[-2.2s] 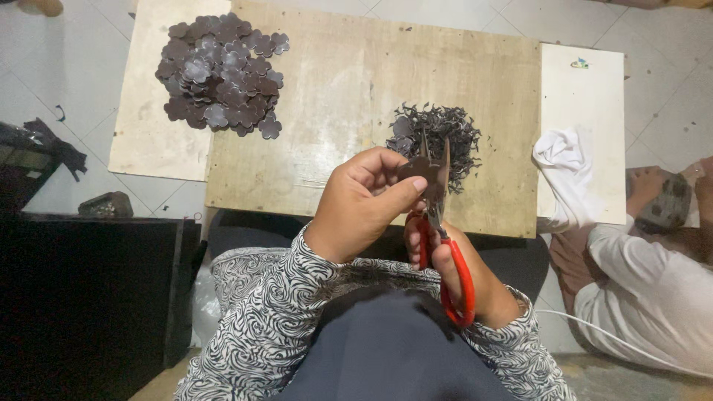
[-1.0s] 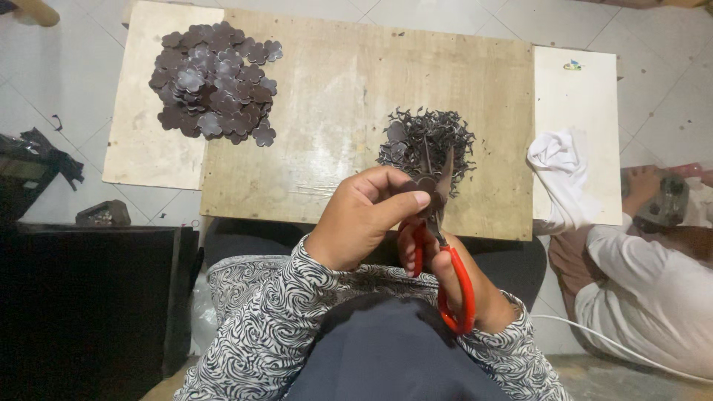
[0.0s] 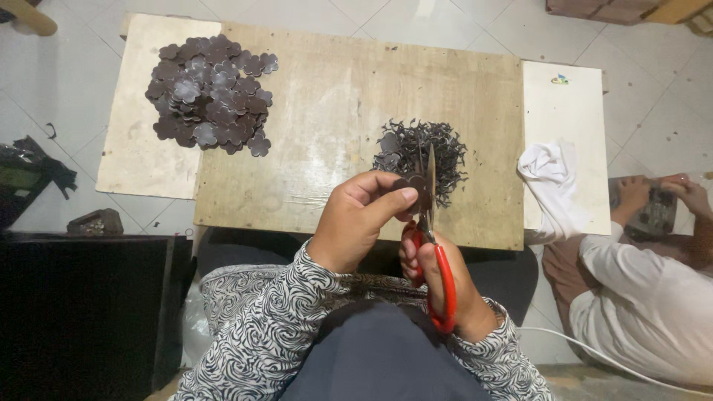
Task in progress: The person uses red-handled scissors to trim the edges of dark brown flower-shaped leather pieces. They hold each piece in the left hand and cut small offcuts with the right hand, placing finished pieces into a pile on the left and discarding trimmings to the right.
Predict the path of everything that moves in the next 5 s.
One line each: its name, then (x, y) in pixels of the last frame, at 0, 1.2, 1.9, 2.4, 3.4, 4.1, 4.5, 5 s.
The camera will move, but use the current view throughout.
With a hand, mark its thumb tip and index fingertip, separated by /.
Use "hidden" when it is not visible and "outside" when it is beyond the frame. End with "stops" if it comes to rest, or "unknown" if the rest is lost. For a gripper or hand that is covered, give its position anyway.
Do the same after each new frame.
dark brown leather flower piece: (410, 192) (388, 181) (392, 183) (390, 179) (402, 177) (395, 174) (398, 181) (398, 181)
left hand: (408, 195)/(413, 192) (392, 183)/(394, 182) (398, 185)/(400, 185) (394, 181)/(398, 180) (404, 188)/(408, 194) (393, 182)/(398, 191) (397, 190)/(399, 196) (398, 188)/(401, 193)

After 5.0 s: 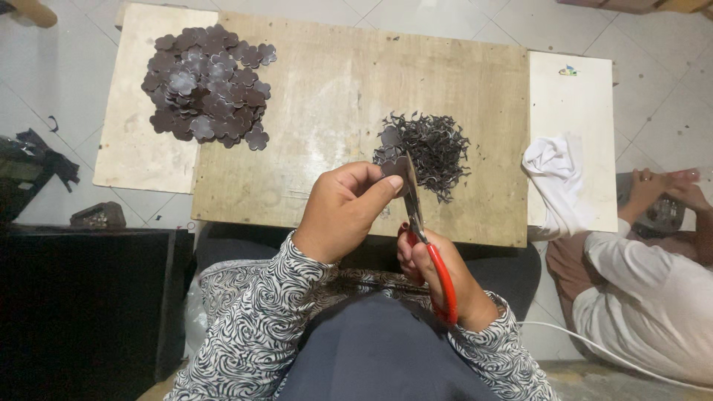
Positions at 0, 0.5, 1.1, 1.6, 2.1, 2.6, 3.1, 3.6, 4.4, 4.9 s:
red-handled scissors: (417, 227) (414, 230) (420, 231) (423, 234) (422, 224) (426, 222) (454, 211) (436, 219) (414, 233) (411, 234)
dark brown leather flower piece: (396, 175) (397, 184) (402, 190) (407, 195) (406, 189) (401, 180) (397, 181) (392, 183) (389, 187) (385, 192)
left hand: (395, 183)/(399, 188) (399, 189)/(397, 185) (404, 194)/(404, 190) (408, 199)/(408, 200) (408, 191)/(404, 195) (403, 186)/(402, 184) (368, 172)/(398, 168) (395, 184)/(397, 180) (395, 195)/(391, 176) (391, 202)/(380, 166)
right hand: (418, 245)/(409, 261) (415, 252)/(400, 257) (426, 254)/(397, 257) (429, 252)/(400, 259) (421, 238)/(405, 253) (420, 233)/(411, 253) (458, 217)/(429, 231) (435, 237)/(406, 235) (415, 256)/(390, 248) (412, 260)/(391, 255)

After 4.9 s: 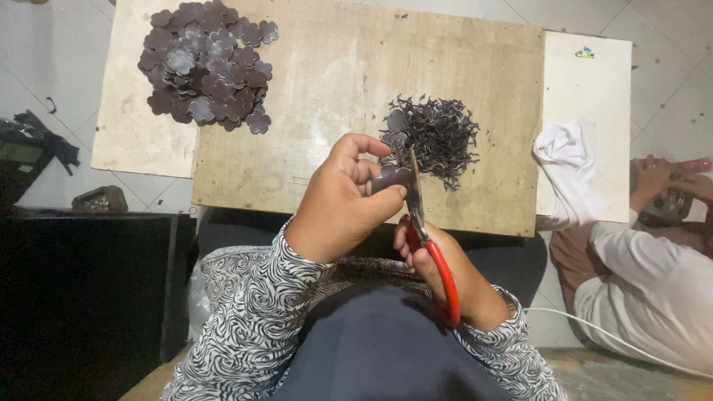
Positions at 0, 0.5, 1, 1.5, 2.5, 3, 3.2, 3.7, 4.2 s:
dark brown leather flower piece: (392, 182) (391, 181) (389, 176) (392, 172) (392, 177) (394, 180) (393, 180) (403, 194) (409, 192)
left hand: (399, 192)/(388, 153) (396, 191)/(384, 149) (397, 187)/(387, 150) (396, 183)/(380, 144) (397, 189)/(382, 154) (399, 191)/(383, 162) (397, 192)/(385, 165) (402, 194)/(399, 188) (405, 193)/(402, 186)
right hand: (420, 253)/(397, 247) (420, 255)/(402, 253) (426, 251)/(410, 259) (426, 247)/(412, 260) (425, 249)/(411, 261) (422, 255)/(405, 258) (423, 253)/(407, 257) (431, 260)/(396, 258) (433, 257)/(399, 256)

